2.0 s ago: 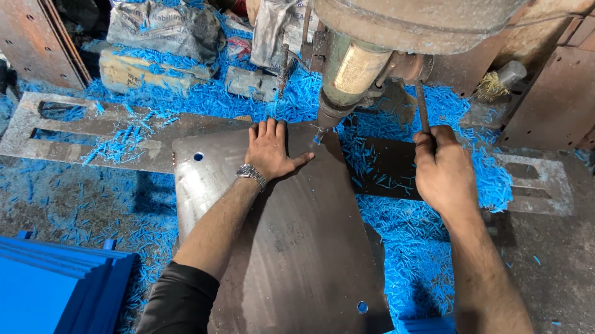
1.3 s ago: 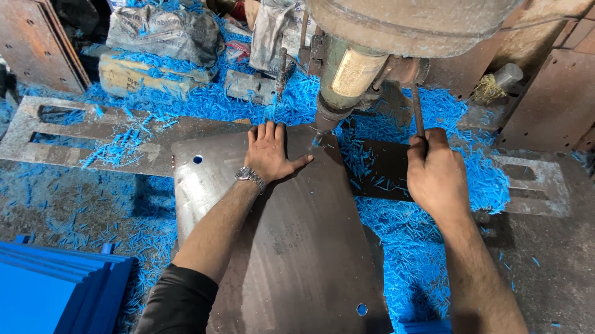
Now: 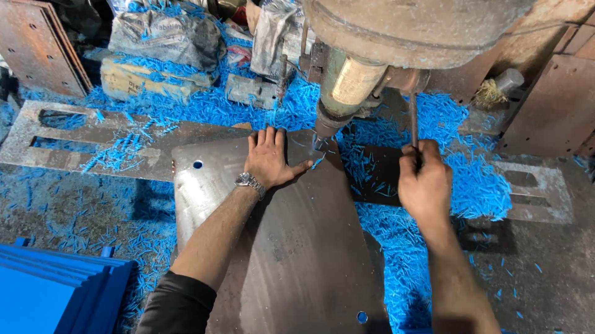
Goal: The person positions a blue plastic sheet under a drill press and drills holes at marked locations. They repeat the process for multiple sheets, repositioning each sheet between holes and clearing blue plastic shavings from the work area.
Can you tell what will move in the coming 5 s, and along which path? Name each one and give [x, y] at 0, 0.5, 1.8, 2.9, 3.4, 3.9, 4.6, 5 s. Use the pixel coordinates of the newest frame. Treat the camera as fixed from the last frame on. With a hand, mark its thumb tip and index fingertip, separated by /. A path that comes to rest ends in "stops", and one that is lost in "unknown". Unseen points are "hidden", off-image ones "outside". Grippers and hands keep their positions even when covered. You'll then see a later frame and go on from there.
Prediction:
drill press feed lever: [414, 121] [410, 121] [405, 120] [399, 125] [399, 125] [396, 121] [398, 116] [397, 113]
right hand: [408, 153]/[408, 152] [404, 153]/[401, 152] [396, 146]/[393, 148] [378, 147]/[376, 161] [379, 151]/[371, 166] [379, 139]/[371, 153] [379, 132]/[370, 147] [381, 122]/[375, 140]

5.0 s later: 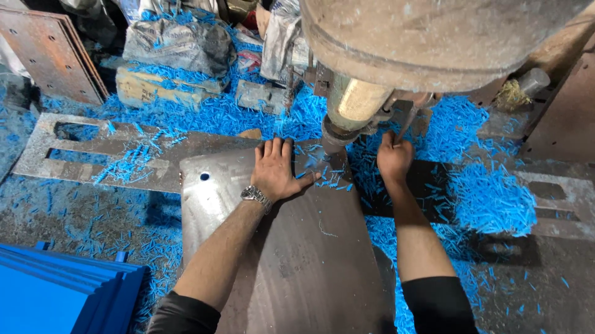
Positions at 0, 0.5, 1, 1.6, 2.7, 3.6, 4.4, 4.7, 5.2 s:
right hand: [391, 130]/[385, 149] [385, 125]/[381, 143] [381, 120]/[379, 133] [383, 117]/[386, 118] [409, 95]/[397, 84] [380, 106]/[372, 101] [367, 116]/[370, 120] [367, 128]/[374, 135] [517, 117]/[513, 122]

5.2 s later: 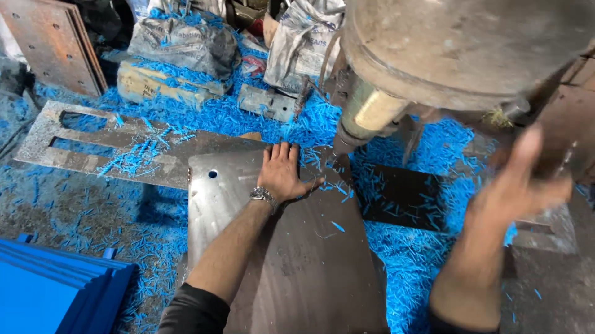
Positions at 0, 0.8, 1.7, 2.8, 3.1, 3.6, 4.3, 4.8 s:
brown metal template plate with corner holes: [286, 255] [283, 277] [296, 314] [291, 309] [293, 304] [289, 326] [294, 333] outside
left hand: [322, 182]/[292, 149] [258, 176]/[236, 165] [197, 284]/[167, 299] [191, 218]/[203, 219] [199, 234]/[208, 219] [176, 270]/[176, 278] [165, 309]/[157, 320] [334, 290]/[325, 291]
right hand: [522, 139]/[517, 143] outside/[383, 321] [397, 263]/[398, 256] [397, 267]/[398, 259] [396, 264]/[397, 257] [407, 309]/[412, 318] [415, 306]/[410, 299] unknown

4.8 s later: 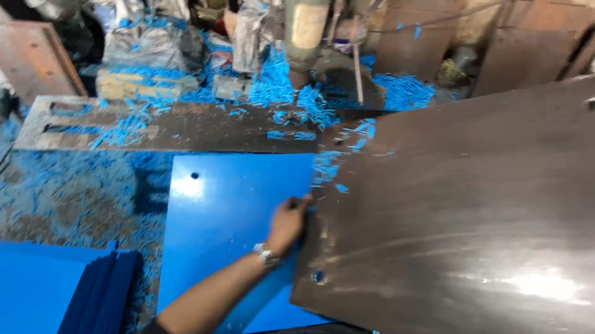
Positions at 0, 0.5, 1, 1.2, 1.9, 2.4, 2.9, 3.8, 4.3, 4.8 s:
brown metal template plate with corner holes: [456, 213] outside [491, 211] [456, 204] [430, 194] [411, 165] stops
blue plastic sheet with drilled holes: [246, 237] [246, 237] [256, 252] [252, 251] [269, 262] [270, 258] [277, 259] [275, 259] stops
clump of blue plastic shavings: [317, 107] [317, 107] [317, 107] [317, 107] [317, 107] [317, 107] [331, 124] [371, 131] [374, 141] [350, 137]
left hand: [309, 199]/[305, 210] [418, 201]/[407, 203] [309, 216]/[306, 208] [283, 216]/[283, 208] [259, 225]/[257, 219] [256, 225]/[252, 221] stops

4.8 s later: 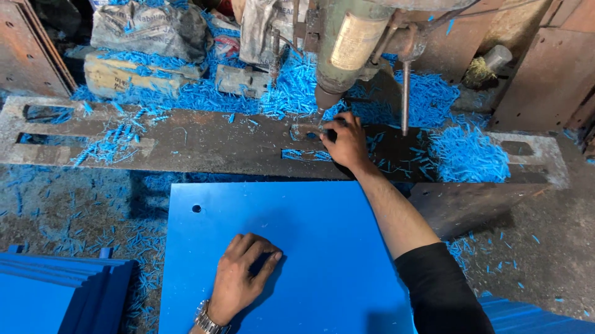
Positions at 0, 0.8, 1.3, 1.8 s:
clump of blue plastic shavings: [377, 148] [378, 144] [360, 144] [455, 148]
right hand: [324, 136]/[326, 129] [327, 133]/[332, 129] [363, 120]/[370, 103] [412, 115]/[430, 103]

